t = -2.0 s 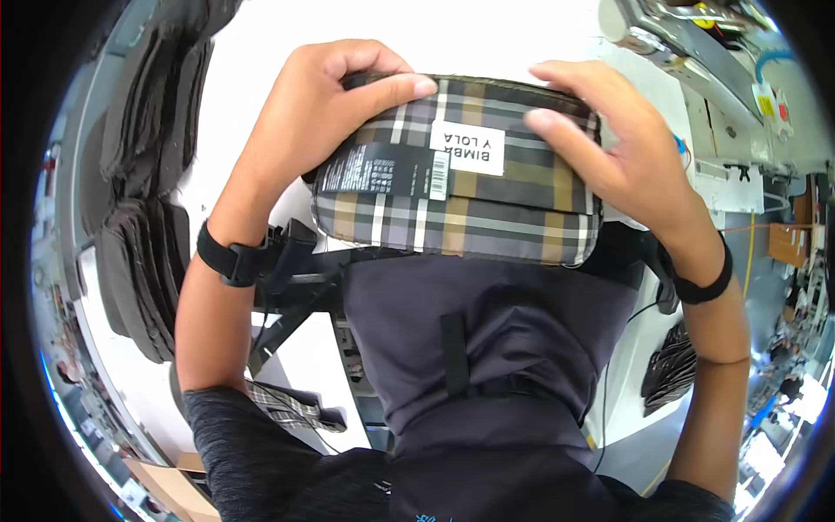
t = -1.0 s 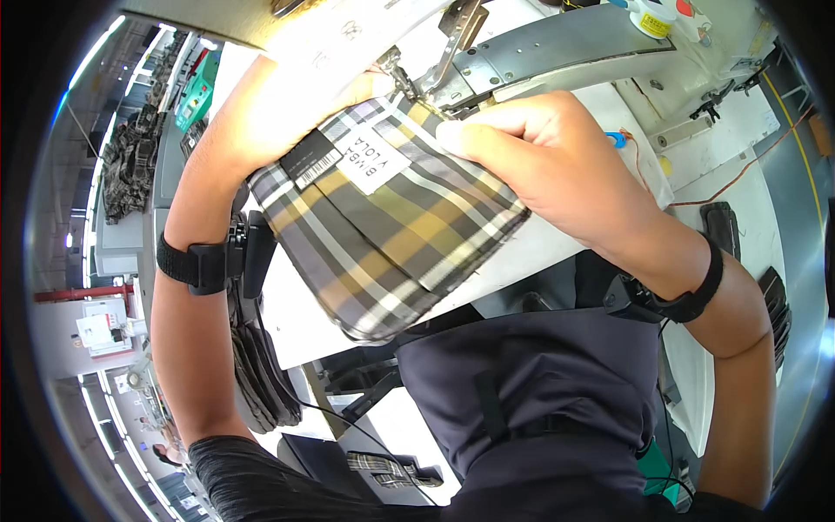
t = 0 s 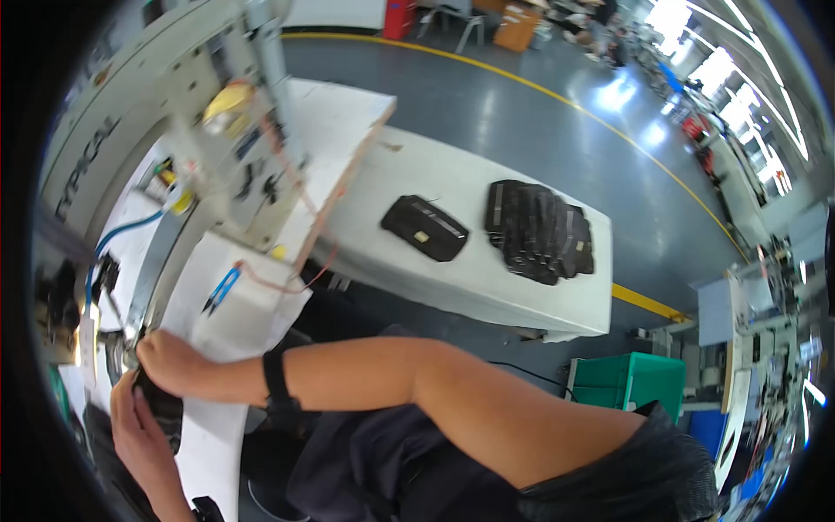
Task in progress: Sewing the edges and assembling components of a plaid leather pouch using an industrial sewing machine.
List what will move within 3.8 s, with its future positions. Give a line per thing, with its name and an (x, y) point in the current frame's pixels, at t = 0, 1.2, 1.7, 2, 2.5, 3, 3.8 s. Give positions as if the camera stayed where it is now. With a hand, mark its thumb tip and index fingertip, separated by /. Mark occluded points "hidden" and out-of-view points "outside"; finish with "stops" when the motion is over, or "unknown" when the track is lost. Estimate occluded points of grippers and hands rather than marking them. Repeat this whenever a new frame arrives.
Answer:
plaid pouch with white label: (159, 398) (140, 400) (138, 391) (143, 392) (148, 390) (144, 384) (150, 394)
left hand: (134, 398)/(127, 382) (165, 401)/(151, 387) (172, 414)/(155, 392) (177, 410)/(160, 391) (153, 387)/(139, 374) (137, 382)/(128, 374) (137, 384)/(134, 368)
right hand: (140, 351)/(150, 363) (188, 389)/(170, 377) (187, 402)/(164, 386) (193, 400)/(172, 384) (165, 382)/(149, 366) (158, 386)/(149, 373) (179, 383)/(160, 368)

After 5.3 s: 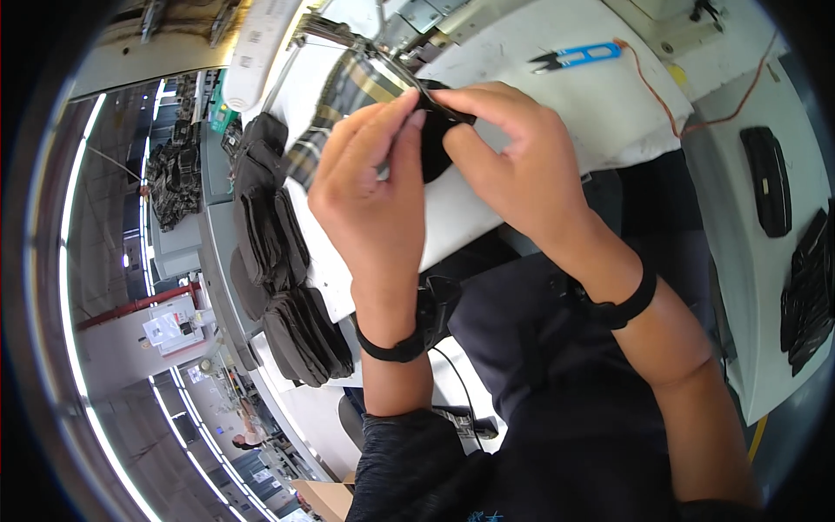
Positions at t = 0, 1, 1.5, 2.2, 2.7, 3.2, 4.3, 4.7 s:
plaid pouch with white label: (372, 111) (370, 132) (343, 124) (305, 131) (295, 113) (306, 136) (345, 162) (358, 161)
left hand: (409, 119)/(405, 97) (404, 125)/(394, 104) (395, 140)/(395, 113) (393, 125)/(395, 102) (375, 88)/(376, 74) (322, 84)/(319, 74) (360, 109)/(377, 79) (359, 94)/(366, 70)
right hand: (459, 125)/(441, 92) (430, 135)/(424, 111) (432, 137)/(409, 117) (438, 122)/(408, 115) (398, 83)/(399, 88) (392, 79)/(397, 81) (412, 104)/(403, 81) (418, 106)/(409, 90)

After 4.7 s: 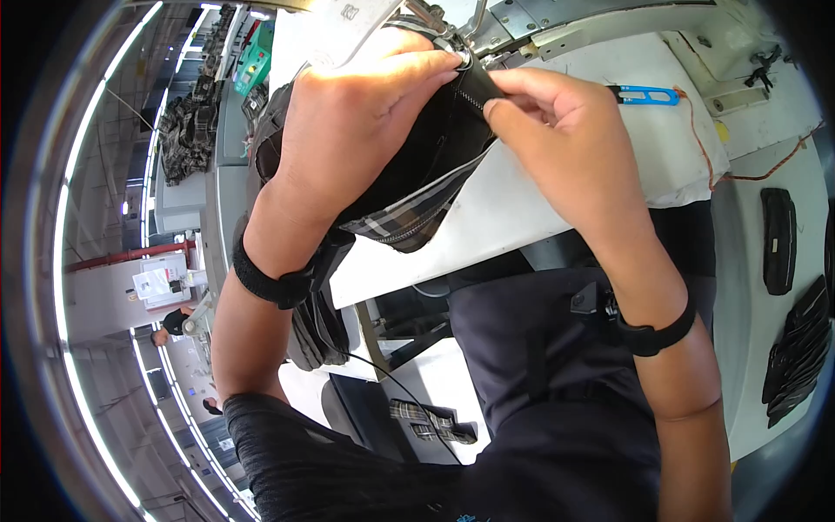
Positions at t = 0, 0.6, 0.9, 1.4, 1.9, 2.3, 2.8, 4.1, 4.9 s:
plaid pouch with white label: (417, 150) (427, 132) (413, 136) (430, 129) (419, 115) (400, 84) (387, 79) (442, 102) (433, 104)
left hand: (434, 81)/(448, 58) (474, 78)/(464, 70) (497, 107)/(478, 80) (516, 216)/(527, 175) (512, 193)/(521, 151) (483, 135)/(488, 103) (455, 98)/(457, 66) (433, 113)/(467, 85) (431, 88)/(449, 61)
right hand: (493, 108)/(483, 88) (502, 97)/(488, 83) (503, 107)/(480, 82) (548, 189)/(529, 161) (541, 174)/(513, 141) (511, 124)/(484, 99) (479, 81)/(488, 90) (492, 133)/(482, 90) (479, 86)/(476, 82)

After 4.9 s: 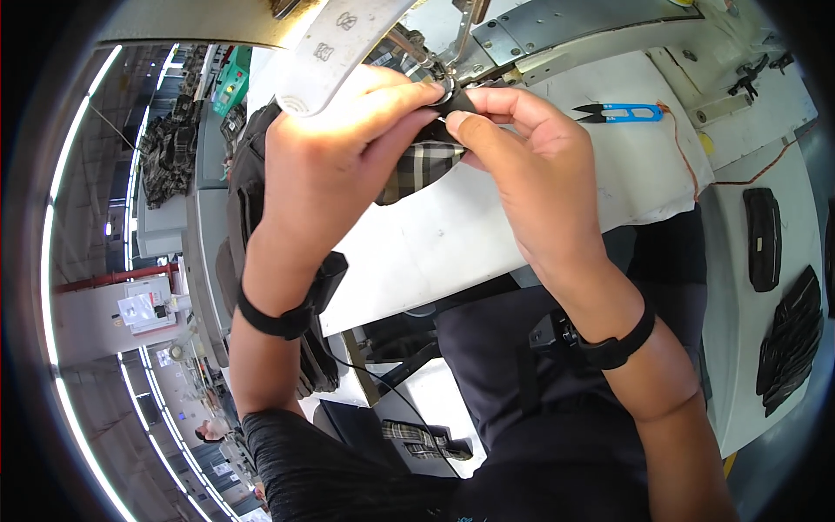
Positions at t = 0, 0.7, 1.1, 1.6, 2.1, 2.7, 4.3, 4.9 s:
plaid pouch with white label: (411, 137) (399, 156) (412, 164) (420, 142) (377, 151) (407, 160) (340, 165) (410, 150)
left hand: (409, 119)/(426, 91) (401, 117)/(422, 95) (420, 115)/(423, 90) (404, 139)/(419, 107) (431, 127)/(432, 101) (393, 110)/(398, 92) (451, 131)/(450, 103) (447, 161)/(469, 137)
right hand: (457, 116)/(454, 111) (444, 126)/(447, 116) (461, 136)/(465, 118) (464, 150)/(486, 171) (464, 160)/(449, 150) (476, 150)/(456, 115) (473, 144)/(446, 109) (491, 174)/(479, 139)

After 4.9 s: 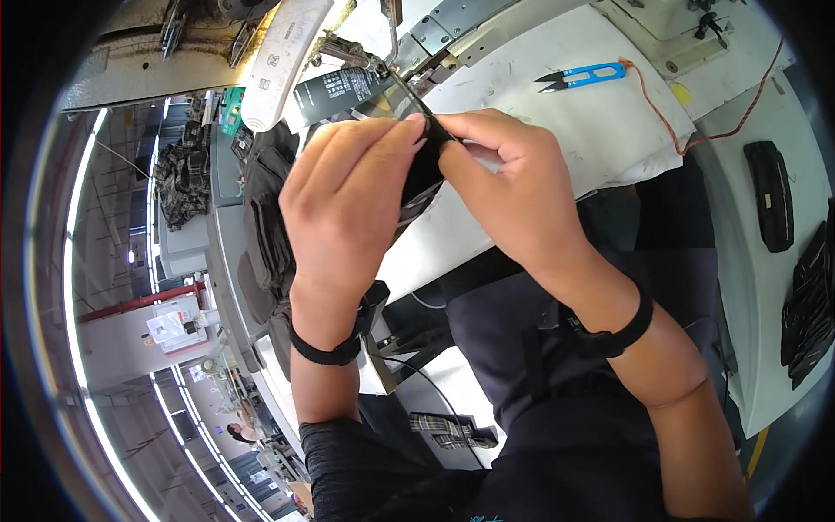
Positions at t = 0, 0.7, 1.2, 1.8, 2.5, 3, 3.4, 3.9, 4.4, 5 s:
plaid pouch with white label: (372, 144) (361, 145) (370, 146) (363, 152) (378, 173) (394, 165) (397, 179) (394, 191) (397, 177) (366, 141)
left hand: (406, 147)/(416, 123) (375, 110)/(383, 90) (354, 130)/(375, 91) (365, 117)/(387, 95) (399, 117)/(391, 103) (373, 219)/(353, 194) (378, 230)/(386, 202) (372, 249)/(379, 219) (379, 237)/(382, 202) (340, 188)/(350, 163)
right hand: (449, 153)/(436, 124) (413, 110)/(413, 114) (398, 127)/(423, 112) (409, 116)/(417, 110) (415, 104)/(424, 134) (422, 141)/(426, 102) (429, 141)/(427, 143) (447, 193)/(449, 185) (457, 163)/(455, 163) (415, 109)/(413, 112)

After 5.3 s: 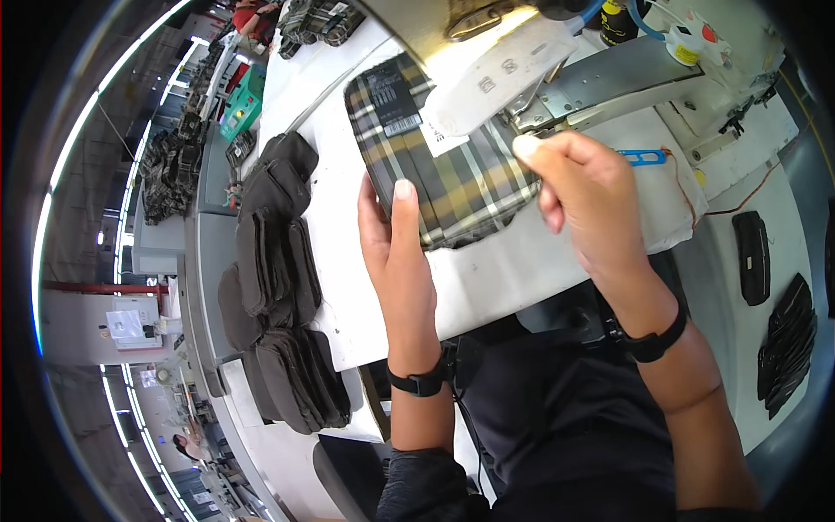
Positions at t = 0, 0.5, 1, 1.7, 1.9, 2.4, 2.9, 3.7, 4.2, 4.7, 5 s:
plaid pouch with white label: (441, 154) (446, 142) (407, 237) (418, 248) (406, 268) (411, 280) (260, 136) hidden hidden hidden hidden
blue thread snips: (635, 158) (618, 151) (556, 204) (531, 215) (602, 176) (587, 188) (581, 198) (599, 156) (600, 132) stops
plaid zippered gusset loop: (391, 472) (391, 472) (391, 472) (391, 472) (391, 472) (391, 472) (391, 472) (391, 472) (413, 470) (316, 512) (367, 406)
left hand: (397, 188)/(390, 167) (420, 178)/(434, 176) (408, 278)/(406, 267) (401, 295)/(406, 288) (404, 344)/(392, 327) (385, 323)/(388, 319) (246, 221)/(231, 204) (398, 474)/(394, 478) (444, 468)/(444, 475) (318, 513)/(314, 500) (344, 434)/(353, 408)
right hand: (526, 153)/(530, 169) (636, 163)/(626, 145) (547, 204)/(556, 206) (535, 222)/(539, 212) (593, 179)/(598, 168) (579, 188)/(587, 172) (572, 200)/(580, 182) (596, 148)/(598, 126) (637, 133)/(631, 100) (531, 298)/(504, 275) (511, 378)/(490, 358)

